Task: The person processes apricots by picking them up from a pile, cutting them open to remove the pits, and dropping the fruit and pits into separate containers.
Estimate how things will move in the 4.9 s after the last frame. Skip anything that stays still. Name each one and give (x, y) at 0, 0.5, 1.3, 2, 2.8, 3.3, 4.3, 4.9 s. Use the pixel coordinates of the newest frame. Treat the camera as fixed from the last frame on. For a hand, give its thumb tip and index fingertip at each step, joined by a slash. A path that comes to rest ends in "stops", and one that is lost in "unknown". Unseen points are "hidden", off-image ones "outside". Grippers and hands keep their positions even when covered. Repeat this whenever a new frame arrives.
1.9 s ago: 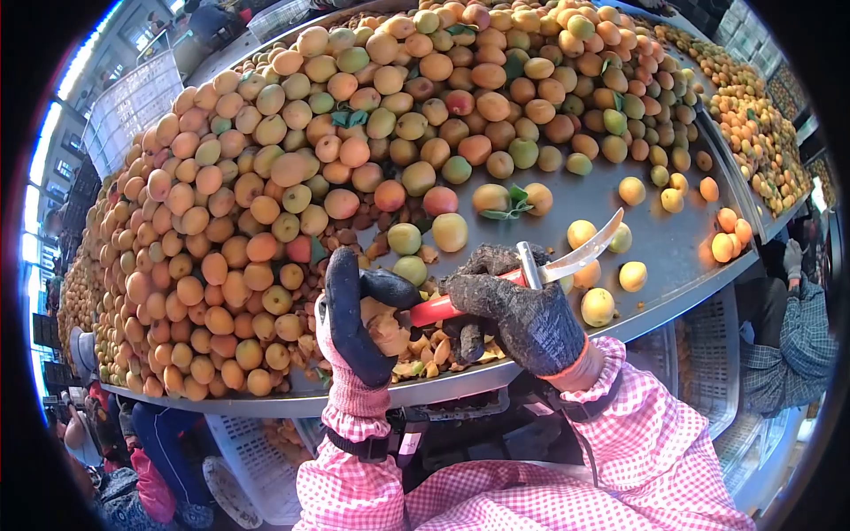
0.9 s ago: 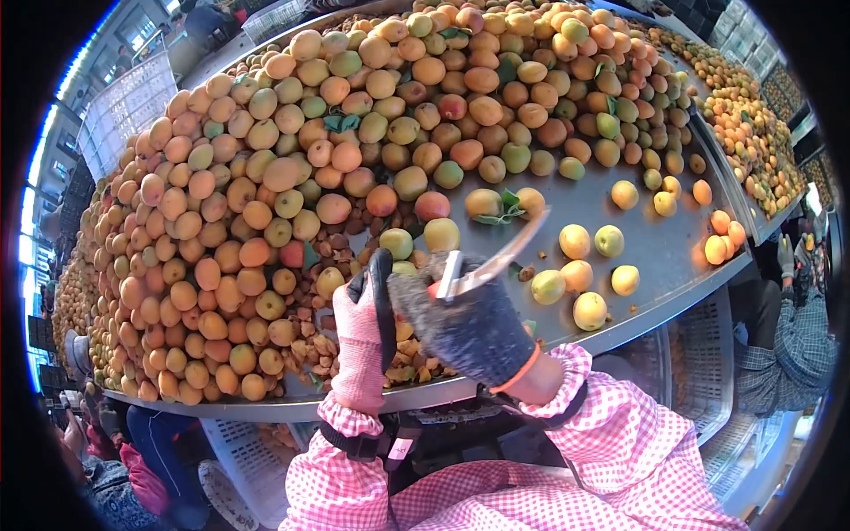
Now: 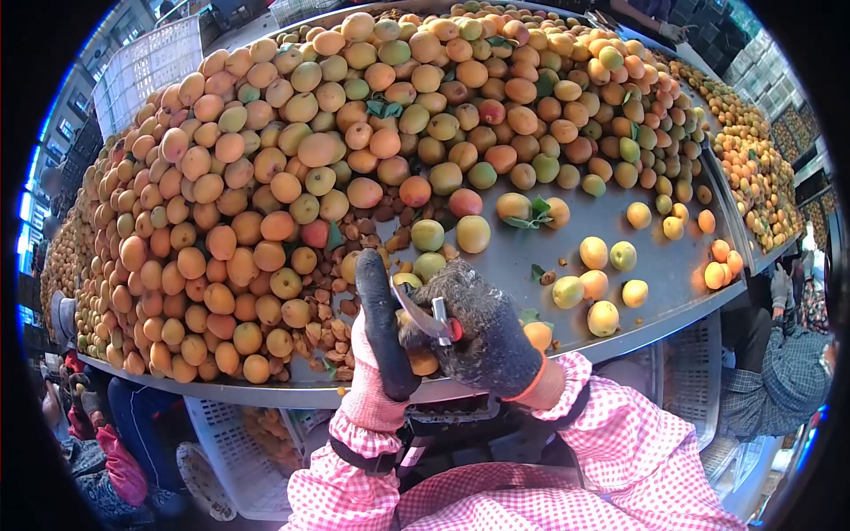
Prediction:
red-handled curved knife: (441, 327) (440, 282) (534, 434) (624, 526) (672, 379) (690, 306) outside outside
yellow-orange apricot: (420, 356) (421, 336) (267, 465) hidden hidden hidden hidden hidden
yellow apricot: (594, 252) (594, 252) (594, 252) (594, 252) (594, 252) (609, 254) outside outside
yellow apricot piece: hidden hidden (466, 437) outside hidden hidden hidden hidden
left hand: (391, 293)/(383, 262) (387, 271)/(395, 260) (199, 429)/(229, 390) outside/(458, 511) (574, 319)/(565, 269) (618, 267)/(615, 240) outside outside
right hand: (424, 334)/(423, 295) (415, 312)/(428, 269) (474, 449)/(485, 415) outside/(582, 525) (660, 396)/(651, 375) (688, 318)/(675, 310) outside outside

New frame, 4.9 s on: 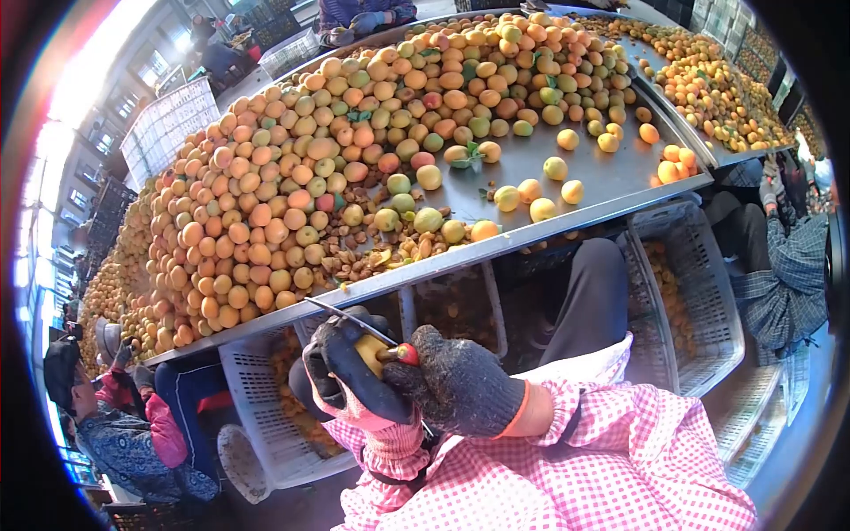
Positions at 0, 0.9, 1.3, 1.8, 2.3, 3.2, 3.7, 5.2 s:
red-handled curved knife: (385, 342) (444, 340) (435, 333) (453, 333) (459, 313) (396, 191) (380, 209) (395, 160)
yellow apricot: (371, 354) (411, 323) (409, 310) (445, 313) (427, 302) (370, 187) (358, 199) (379, 193)
left hand: (369, 336)/(330, 313) (369, 297)/(346, 255) (373, 286)/(341, 253) (401, 291)/(349, 240) (367, 302)/(404, 250) (368, 182)/(379, 179) (352, 195)/(352, 182) (379, 192)/(375, 173)
right hand: (398, 385)/(396, 366) (447, 377)/(463, 356) (441, 374)/(461, 354) (448, 373)/(465, 351) (455, 373)/(437, 341) (409, 216)/(391, 203) (399, 228)/(383, 221) (376, 190)/(382, 173)

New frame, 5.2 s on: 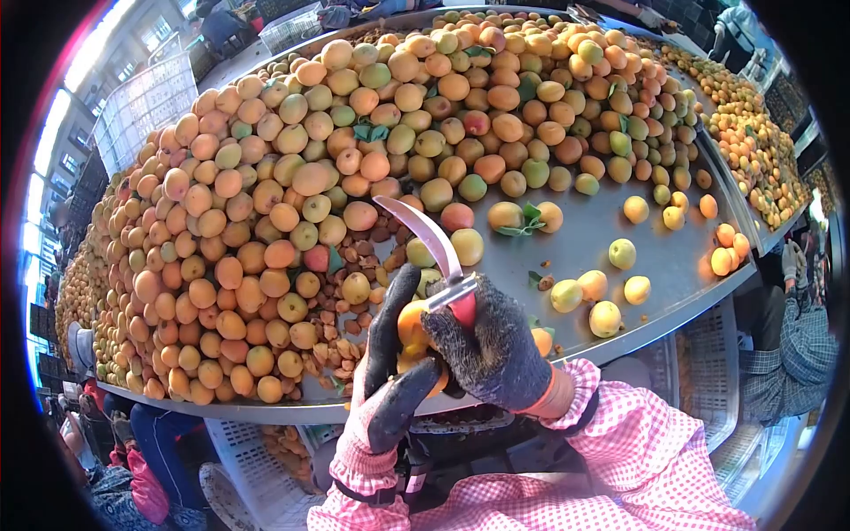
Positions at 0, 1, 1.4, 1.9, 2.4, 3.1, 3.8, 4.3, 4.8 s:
red-handled curved knife: (450, 281) (543, 340) (543, 342) (507, 393) (491, 384) (667, 233) (618, 260) (540, 528) outside
yellow apricot: (417, 335) (398, 339) (405, 345) (393, 329) (388, 329) hidden hidden hidden hidden
red-blushed orange apricot: (457, 218) (457, 218) (457, 218) (457, 218) (457, 218) (457, 218) (489, 313) (482, 519) outside
left hand: (426, 361)/(406, 281) (421, 328)/(373, 283) (422, 339)/(382, 292) (354, 292)/(394, 291) (357, 298)/(380, 289) (347, 319)/(316, 288) (487, 304)/(477, 263) (507, 502)/(439, 484) outside/(434, 528)
right hand: (417, 341)/(426, 302) (473, 355)/(474, 327) (476, 364)/(466, 348) (451, 405)/(433, 374) (462, 374)/(458, 334) (657, 238)/(635, 247) (616, 308)/(602, 282) outside outside

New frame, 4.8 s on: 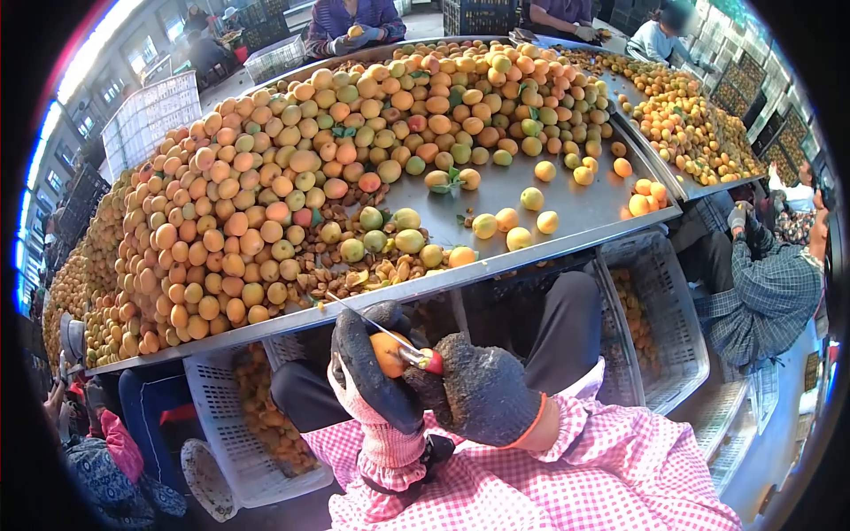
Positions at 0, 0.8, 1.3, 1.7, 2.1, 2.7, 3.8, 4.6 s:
red-handled curved knife: (412, 349) (456, 343) (454, 303) (452, 264) (384, 220) (353, 217) (352, 237) (357, 206)
red-blushed orange apricot: (386, 354) (464, 309) (443, 272) (427, 245) (351, 200) (332, 205) (315, 223) (335, 190)
left hand: (385, 334)/(368, 307) (416, 291)/(401, 262) (535, 248)/(520, 226) (397, 238)/(412, 221) (345, 193)/(344, 187) (338, 196)/(338, 193) (285, 209)/(329, 207) (300, 185)/(334, 179)
right hand: (412, 383)/(440, 366) (465, 362)/(452, 332) (541, 361)/(527, 349) (451, 305)/(453, 287) (390, 242)/(413, 233) (362, 228)/(379, 217) (368, 252)/(380, 237) (373, 230)/(364, 208)

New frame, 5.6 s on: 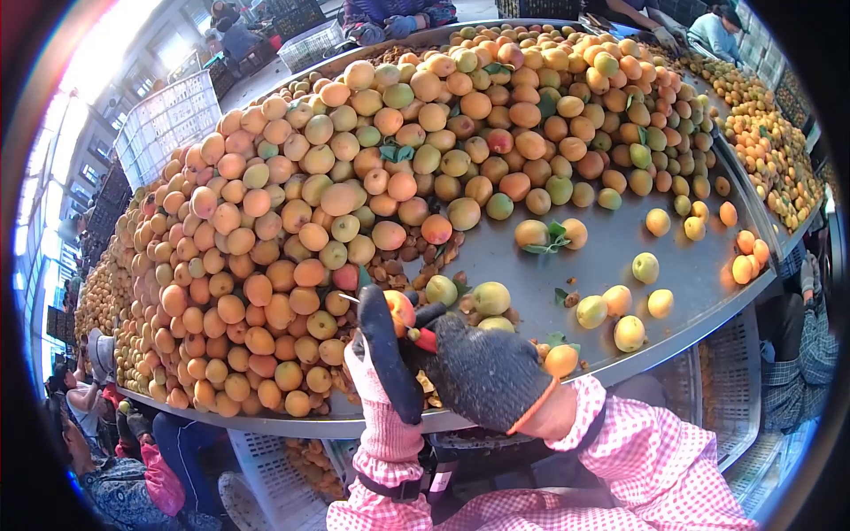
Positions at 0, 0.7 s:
red-handled curved knife: (409, 332) (474, 296)
red-blushed orange apricot: (394, 313) (374, 324)
left hand: (366, 301)/(406, 304) (377, 324)/(382, 302)
right hand: (439, 370)/(436, 349) (450, 364)/(450, 315)

